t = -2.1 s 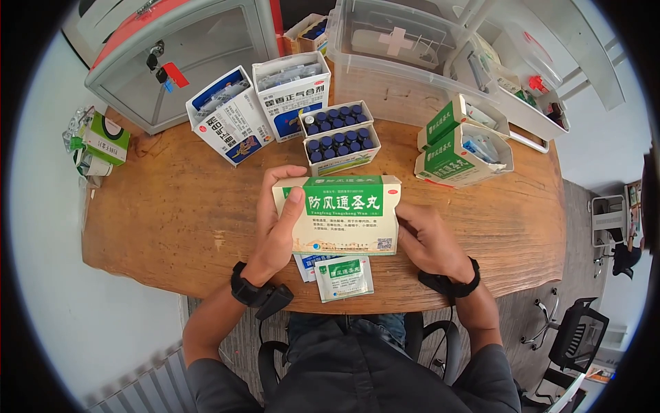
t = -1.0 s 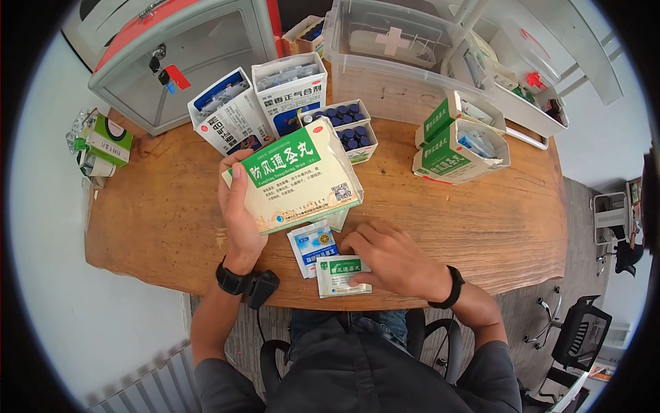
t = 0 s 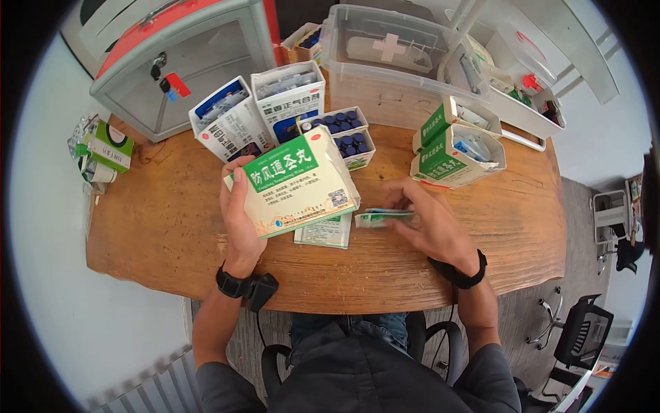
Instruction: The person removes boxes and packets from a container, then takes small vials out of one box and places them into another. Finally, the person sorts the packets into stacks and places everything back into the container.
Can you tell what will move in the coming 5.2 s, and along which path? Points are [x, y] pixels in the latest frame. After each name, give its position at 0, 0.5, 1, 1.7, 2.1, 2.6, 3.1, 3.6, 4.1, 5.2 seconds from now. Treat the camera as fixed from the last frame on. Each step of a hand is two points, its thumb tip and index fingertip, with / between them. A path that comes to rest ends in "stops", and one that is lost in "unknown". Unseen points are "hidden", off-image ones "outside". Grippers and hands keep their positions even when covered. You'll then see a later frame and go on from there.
green and cream medicine box: [294, 183] [301, 187] [316, 200] [333, 217] [336, 221] [337, 219] [341, 222] [293, 181] [293, 185] [335, 216]
bunch of green and blue sachets: [383, 218] [385, 203] [401, 187] [396, 214] hidden hidden hidden hidden hidden hidden
green and white sachet: [323, 230] [323, 230] [323, 230] [323, 230] [323, 230] [323, 230] [323, 230] [323, 230] [337, 232] [400, 213]
left hand: [234, 168]/[252, 159] [240, 167]/[259, 159] [266, 174]/[277, 167] [297, 189]/[303, 178] [291, 189]/[306, 181] [297, 189]/[306, 178] [321, 204]/[312, 179] [254, 170]/[253, 159] [251, 171]/[254, 158] [313, 200]/[301, 178]
right hand: [389, 225]/[382, 197] [393, 208]/[393, 190] [399, 193]/[403, 176] [383, 223]/[367, 204] [383, 230]/[364, 215] [382, 216]/[368, 199] [384, 214]/[371, 203] [363, 221]/[362, 200] [350, 233]/[353, 202] [387, 216]/[380, 201]

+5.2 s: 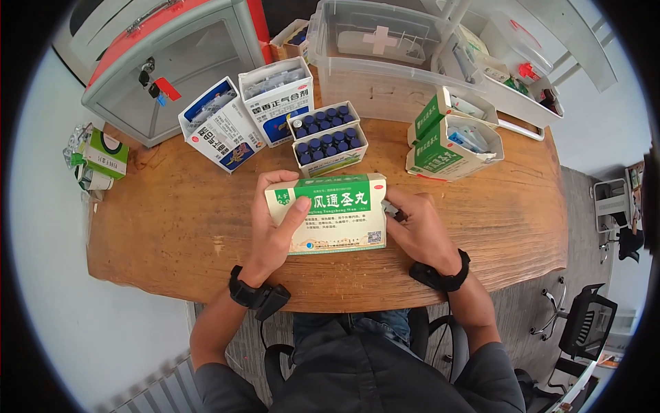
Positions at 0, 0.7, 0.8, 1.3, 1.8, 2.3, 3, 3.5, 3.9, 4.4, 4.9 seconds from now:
green and cream medicine box: [328, 214] [330, 211] [330, 213] [332, 214] [334, 211] [361, 194] [369, 203] [465, 208] [459, 187] [459, 180] [463, 181]
left hand: [305, 198]/[292, 176] [305, 196]/[294, 175] [307, 196]/[296, 176] [309, 197]/[302, 179] [309, 196]/[301, 178] [335, 221]/[319, 179] [344, 236]/[328, 184] [396, 248]/[385, 181] [438, 215]/[411, 128] [441, 206]/[419, 124] [450, 204]/[414, 122]
right hand: [382, 212]/[375, 197] [387, 203]/[380, 194] [385, 206]/[378, 199] [392, 190]/[384, 181] [363, 224]/[374, 177] [388, 192]/[403, 156] [394, 200]/[402, 155] [471, 225]/[482, 182] [466, 211]/[507, 161] [445, 209]/[456, 151] [446, 207]/[454, 160]

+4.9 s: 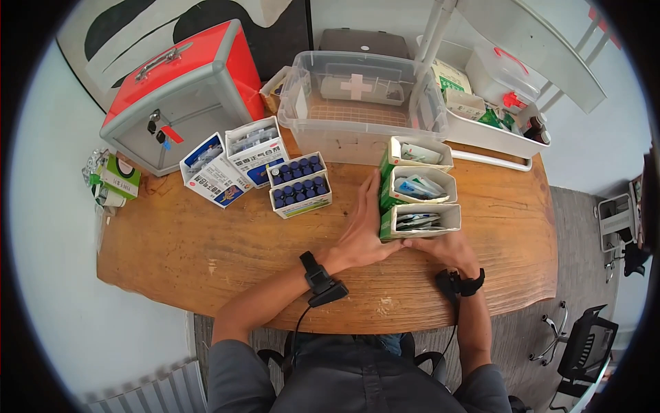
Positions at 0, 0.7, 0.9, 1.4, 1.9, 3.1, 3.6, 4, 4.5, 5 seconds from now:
open box of blue-capped vials: [301, 195] [301, 195] [301, 195] [301, 195] [301, 195] [331, 207] [342, 204] stops
open box of blue-capped vials: [296, 169] [296, 169] [296, 169] [296, 169] [296, 169] [329, 181] [341, 178] stops
white and blue medicine box: [214, 171] [214, 171] [214, 171] [214, 171] [214, 171] [214, 171] [214, 171] [214, 171] [216, 173] [241, 193]
left hand: [409, 244]/[374, 169] [408, 243]/[382, 174] [408, 241]/[381, 172] [332, 267]/[324, 226] [289, 218]/[256, 184] [324, 226]/[299, 187] [335, 223]/[313, 184] [278, 234]/[259, 198] [225, 188]/[209, 168] [250, 213]/[230, 186]
right hand: [403, 246]/[417, 202] [405, 247]/[417, 202] [404, 248]/[417, 202] [418, 287]/[441, 250] [314, 224]/[338, 173] [335, 237]/[365, 196] [342, 232]/[379, 191] [343, 238]/[374, 192] [352, 232]/[353, 213] [342, 235]/[337, 221]

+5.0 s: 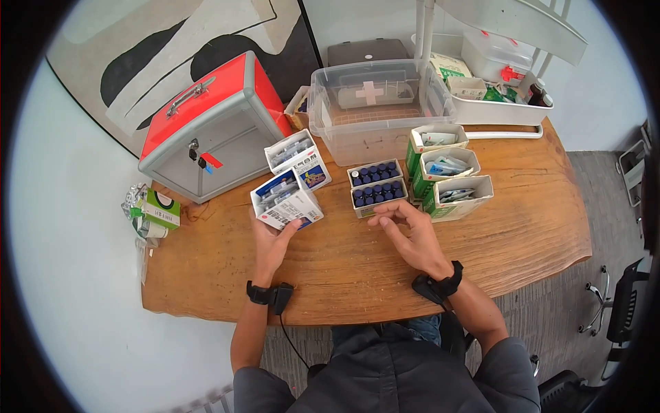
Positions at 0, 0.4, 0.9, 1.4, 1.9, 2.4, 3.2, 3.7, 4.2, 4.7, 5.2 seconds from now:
green and cream medicine box: [458, 198] [458, 198] [458, 198] [458, 198] [455, 198] [458, 202] [468, 213] [470, 218] [476, 222] [396, 122] [379, 48]
green and cream medicine box: [447, 167] [447, 167] [447, 167] [447, 167] [447, 167] [448, 175] [460, 186] [461, 191] [468, 189] [419, 112] [392, 77]
green and cream medicine box: [437, 138] [437, 138] [437, 138] [437, 138] [439, 139] [439, 146] [452, 158] [450, 163] [455, 161] [431, 106] [402, 103]
white and blue medicine box: [286, 202] [299, 189] [307, 189] stops
left hand: [297, 219]/[274, 198] [319, 203]/[308, 188] [311, 226]/[268, 200] [401, 258]/[368, 197] [456, 223]/[400, 149] [466, 219]/[417, 158] [462, 229]/[421, 167] [465, 237]/[424, 169] [474, 247]/[424, 163] [401, 141]/[412, 107] [383, 45]/[388, 49]
right hand: [384, 221]/[378, 209] [380, 224]/[374, 215] [379, 248]/[373, 240] [497, 226]/[520, 195] [452, 228]/[460, 156] [454, 224]/[457, 161] [469, 231]/[463, 184] [472, 237]/[462, 191] [485, 263]/[470, 202] [515, 229]/[483, 142] [463, 193]/[448, 171]

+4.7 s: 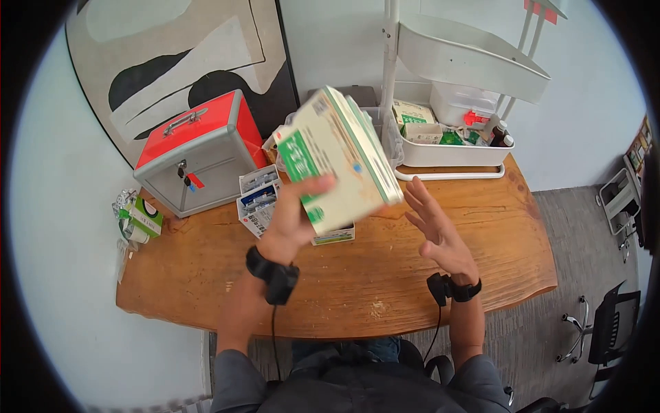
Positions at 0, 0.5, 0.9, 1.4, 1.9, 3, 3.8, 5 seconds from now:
green and cream medicine box: [330, 163] [336, 100] [347, 105] [366, 136] [365, 148] [370, 150] stops
green and cream medicine box: [353, 156] [347, 124] [353, 131] [366, 169] [364, 181] [370, 185] stops
green and cream medicine box: [368, 151] [356, 146] [356, 149] [364, 181] [359, 191] [369, 195] stops
left hand: [326, 178]/[346, 152] [335, 99]/[345, 100] [346, 101]/[354, 104] [367, 135]/[372, 134] [372, 152]/[366, 159] [368, 137]/[373, 151] [365, 132]/[356, 145] [328, 246]/[296, 207]
right hand: [428, 252]/[417, 181] [400, 226]/[394, 208] [413, 202]/[407, 187] [404, 195]/[406, 178] [391, 207]/[397, 189] [385, 214]/[391, 197] [388, 216]/[391, 196] [344, 239]/[349, 198]

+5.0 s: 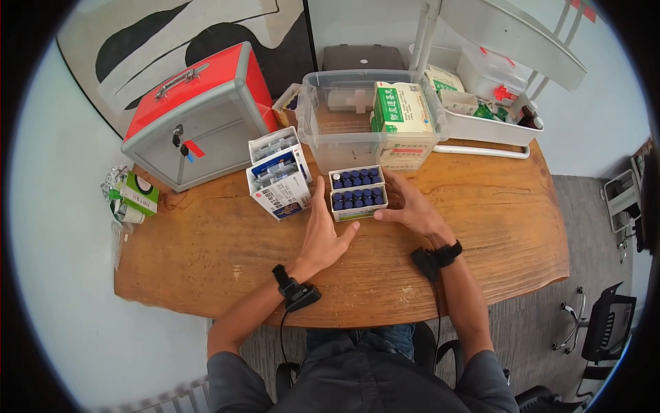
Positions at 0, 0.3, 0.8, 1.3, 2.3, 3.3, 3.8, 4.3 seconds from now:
white and blue medicine box: [279, 186] [279, 186] [279, 186] [279, 186] [291, 186] [296, 233] [268, 227] [314, 93]
white and blue medicine box: [276, 147] [276, 147] [276, 147] [276, 147] [283, 151] [302, 199] [318, 204] [356, 119]
left hand: [354, 224]/[319, 178] [358, 218]/[327, 171] [359, 227]/[328, 176] [282, 242]/[267, 211] [305, 209]/[287, 175] [314, 259]/[307, 224] [275, 245]/[281, 218] [317, 89]/[326, 85]
right hand: [375, 216]/[379, 168] [376, 216]/[380, 169] [383, 222]/[385, 173] [388, 220]/[386, 184] [388, 222]/[385, 189] stops

